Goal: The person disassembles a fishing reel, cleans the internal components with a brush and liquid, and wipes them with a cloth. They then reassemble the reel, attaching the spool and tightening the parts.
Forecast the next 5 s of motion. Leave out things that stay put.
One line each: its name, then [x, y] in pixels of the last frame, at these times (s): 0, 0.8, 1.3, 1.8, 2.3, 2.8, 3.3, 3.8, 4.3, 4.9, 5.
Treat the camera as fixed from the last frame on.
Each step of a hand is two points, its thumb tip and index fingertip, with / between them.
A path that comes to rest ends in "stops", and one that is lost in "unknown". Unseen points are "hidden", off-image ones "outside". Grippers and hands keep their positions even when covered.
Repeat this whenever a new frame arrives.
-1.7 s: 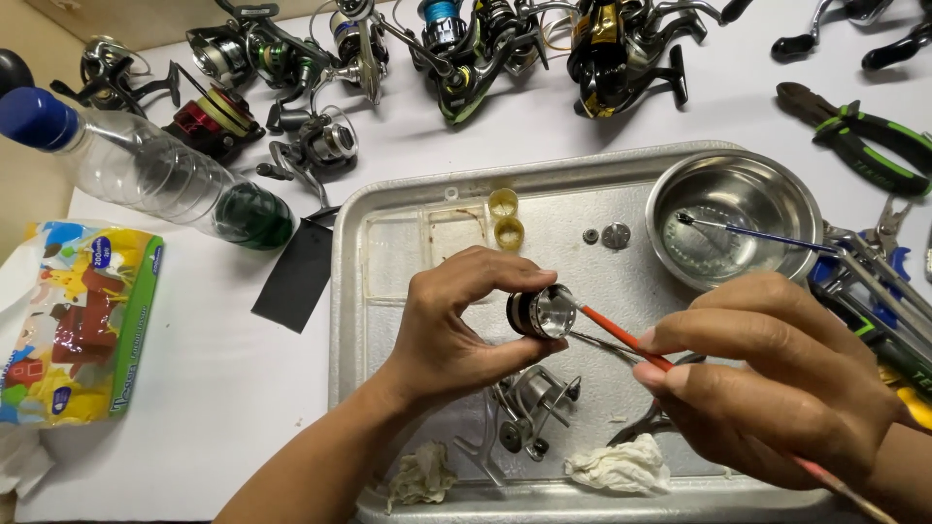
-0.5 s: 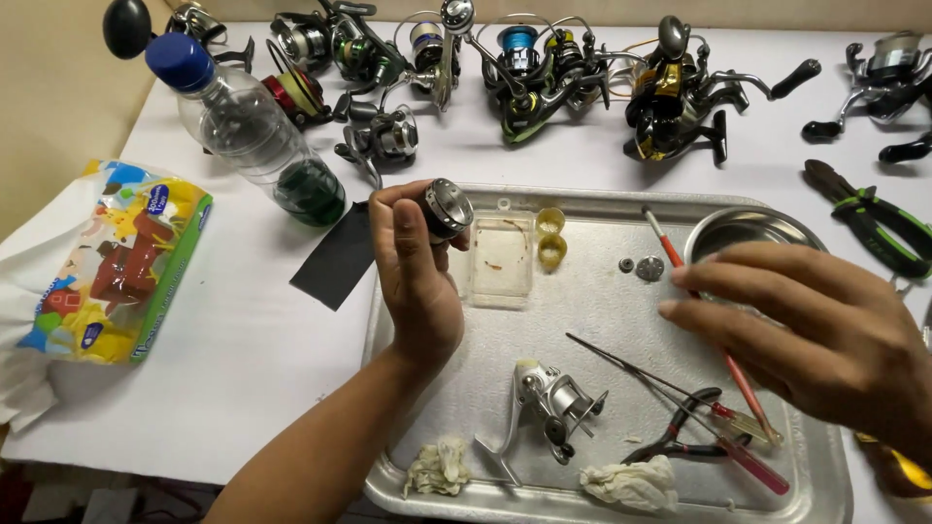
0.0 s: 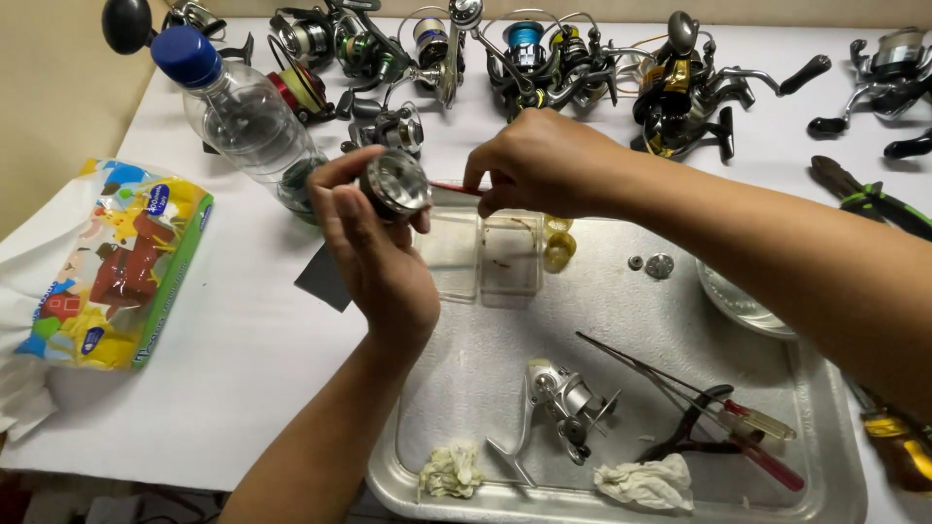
red-handled paintbrush: [457, 189] [474, 202] [485, 210] stops
black and silver reel spool: [395, 185] [501, 235] [576, 257] [630, 296] [699, 279] [679, 314] [661, 344] stops
silver fishing reel body: [564, 400] [564, 400] [564, 400] [564, 400] [564, 400] [575, 418] [563, 327] [563, 289] [563, 302] [560, 309] [561, 311]
left hand: [344, 193]/[376, 162] [461, 198]/[492, 202] [597, 254]/[536, 207] [627, 270]/[596, 234] [549, 434]/[593, 382] [550, 421]/[598, 394] [581, 353]/[585, 309] [579, 313]/[574, 267] [580, 328]/[576, 283] [580, 334]/[577, 294] [582, 339]/[580, 296]
right hand: [486, 212]/[475, 189] [487, 187]/[482, 179] [579, 273]/[542, 227] [609, 320]/[597, 264] [687, 317]/[666, 266] [673, 341]/[667, 349] [654, 307]/[646, 288] [641, 274]/[639, 241] [637, 270]/[634, 247] [643, 267]/[655, 258] [643, 266]/[654, 261]

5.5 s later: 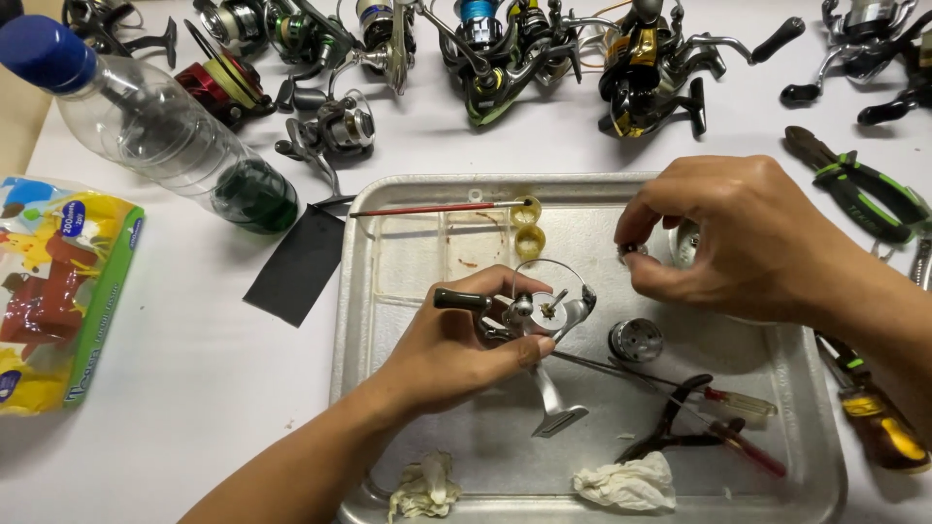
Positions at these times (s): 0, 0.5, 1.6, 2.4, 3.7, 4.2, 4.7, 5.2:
silver fishing reel body: [534, 317] [539, 328] [545, 341] [544, 340] [544, 345] [544, 345] [549, 353] [550, 358]
small metal gear: [629, 250] [610, 283] [588, 296] [585, 317] [585, 332] [586, 336] [591, 347] [594, 356]
left hand: [552, 349]/[550, 299] [556, 362]/[560, 311] [562, 365]/[563, 333] [561, 366]/[551, 354] [552, 366]/[559, 333] [553, 368]/[572, 333] [555, 379]/[567, 348] [560, 387]/[569, 347]
right hand: [635, 261]/[628, 245] [615, 286]/[611, 285] [591, 292]/[590, 296] [594, 334]/[587, 321] [590, 341]/[589, 318] [597, 349]/[608, 329] [597, 355]/[610, 340] [607, 360]/[607, 347]

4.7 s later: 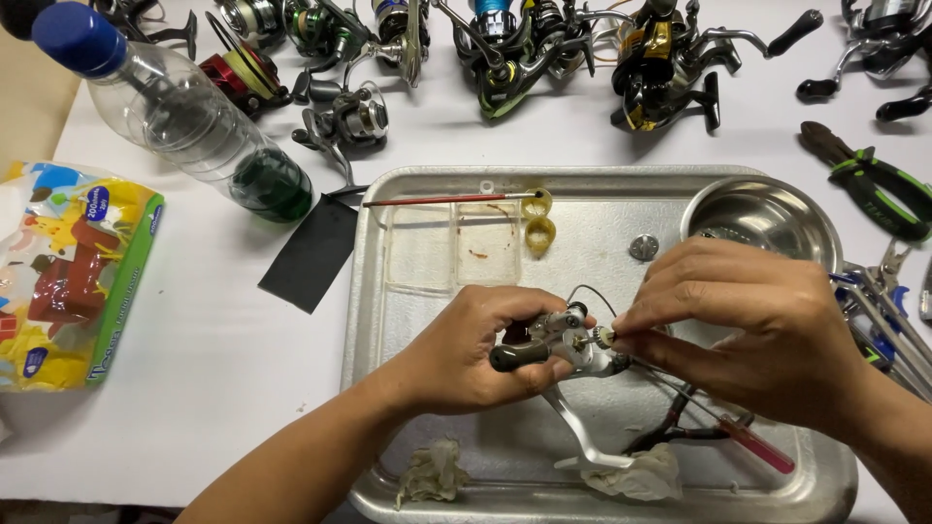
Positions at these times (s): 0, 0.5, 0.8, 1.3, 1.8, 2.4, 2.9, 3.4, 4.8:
silver fishing reel body: [561, 342] [561, 347] [561, 351] [557, 343] [559, 345] [558, 345] [558, 339] [556, 331] [572, 311]
small metal gear: [603, 336] [606, 345] [604, 350] [605, 340] [607, 346] [607, 346] [609, 339] [596, 324] [585, 290]
left hand: [567, 367]/[579, 338] [571, 375]/[581, 336] [572, 380]/[582, 340] [571, 364]/[587, 321] [571, 367]/[587, 324] [570, 367]/[583, 324] [571, 364]/[586, 317] [565, 350]/[580, 306] [579, 322]/[578, 274]
right hand: [609, 344]/[622, 329] [619, 349]/[619, 336] [622, 356]/[617, 339] [614, 344]/[619, 332] [616, 349]/[617, 339] [616, 355]/[618, 340] [608, 345]/[614, 330] [598, 341]/[607, 324] [621, 329]/[611, 271]

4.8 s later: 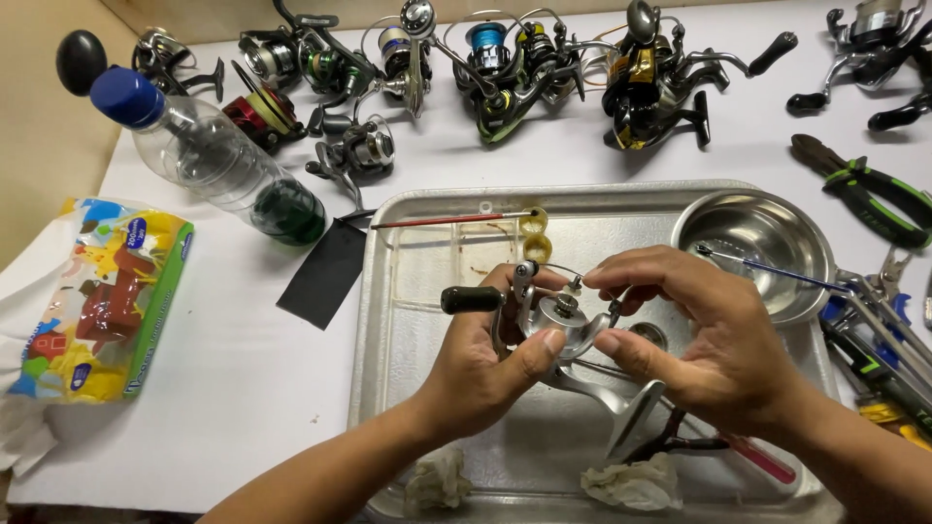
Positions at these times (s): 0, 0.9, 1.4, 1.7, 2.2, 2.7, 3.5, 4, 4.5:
silver fishing reel body: [555, 323] [656, 345] [649, 350] [645, 356] [645, 354] [646, 363] [639, 367] [639, 365] [636, 339]
small metal gear: [566, 304] [662, 323] [655, 327] [650, 332] [648, 332] [648, 341] [643, 345] [641, 343] [642, 317]
left hand: [560, 333]/[561, 289] [669, 349]/[643, 309] [661, 356]/[642, 315] [650, 364]/[630, 325] [651, 362]/[633, 321] [651, 374]/[634, 331] [644, 377]/[623, 337] [645, 374]/[620, 337] [643, 352]/[610, 261]
right hand: [600, 340]/[591, 285] [679, 376]/[658, 303] [663, 385]/[653, 317] [662, 392]/[657, 330] [657, 393]/[650, 323] [664, 400]/[652, 330] [665, 401]/[655, 342] [670, 405]/[657, 343] [662, 366]/[664, 304]

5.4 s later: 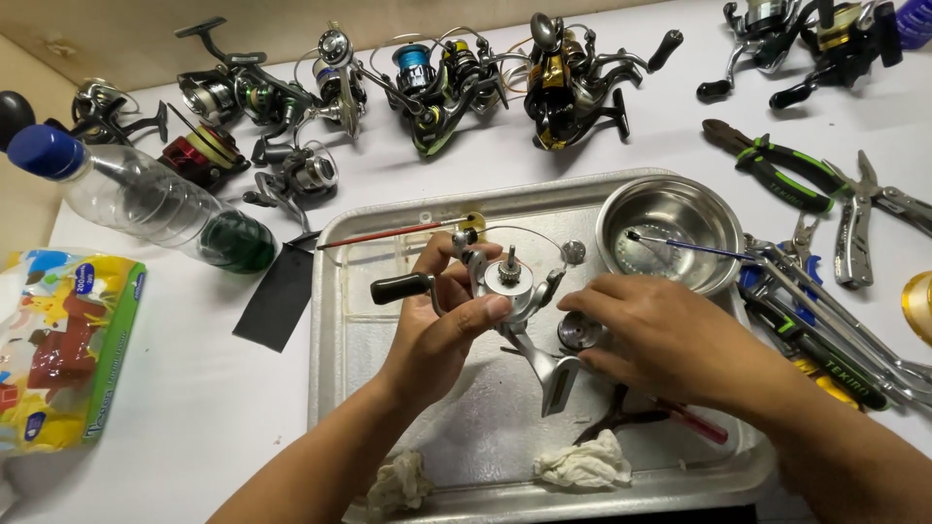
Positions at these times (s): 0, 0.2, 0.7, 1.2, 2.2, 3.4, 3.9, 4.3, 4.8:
black and silver reel spool: [581, 330] [582, 332] [612, 292] [615, 289] [598, 282] [589, 308] [568, 324] [570, 357] [567, 359]
silver fishing reel body: [504, 295] [500, 294] [488, 282] [510, 311] [518, 313] [529, 316] [525, 322] [532, 352] [532, 356]
small metal gear: [510, 271] [504, 269] [500, 263] [544, 301] [553, 297] hidden hidden hidden hidden
left hand: [500, 307]/[487, 261] [491, 303]/[495, 247] [481, 294]/[477, 251] [528, 325]/[497, 290] [535, 325]/[502, 283] [538, 324]/[517, 294] [523, 297]/[531, 294] [534, 313]/[541, 311] [533, 316]/[538, 311]
right hand: [585, 359]/[564, 307] [587, 361]/[576, 312] [607, 323]/[595, 270] [605, 328]/[608, 262] [606, 317]/[610, 261] [583, 330]/[580, 290] [576, 357]/[576, 300] [558, 399]/[557, 333] [548, 408]/[563, 336]

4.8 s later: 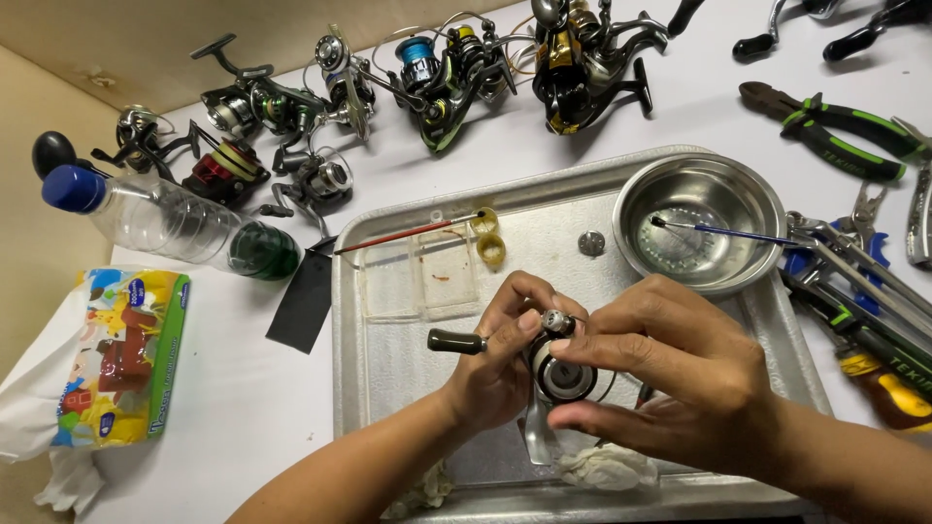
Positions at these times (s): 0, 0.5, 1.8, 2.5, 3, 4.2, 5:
black and silver reel spool: [565, 371] [556, 361] [572, 300] [573, 304] [573, 303] stops
silver fishing reel body: [539, 361] [533, 354] [523, 309] stops
left hand: [538, 321]/[546, 313] [526, 310]/[540, 306] [538, 327]/[528, 285] stops
right hand: [547, 422]/[559, 348] [547, 393]/[558, 341] [593, 331]/[591, 277] [593, 324]/[597, 299] [589, 310]/[604, 312] [587, 310]/[606, 316] [588, 307]/[599, 307]

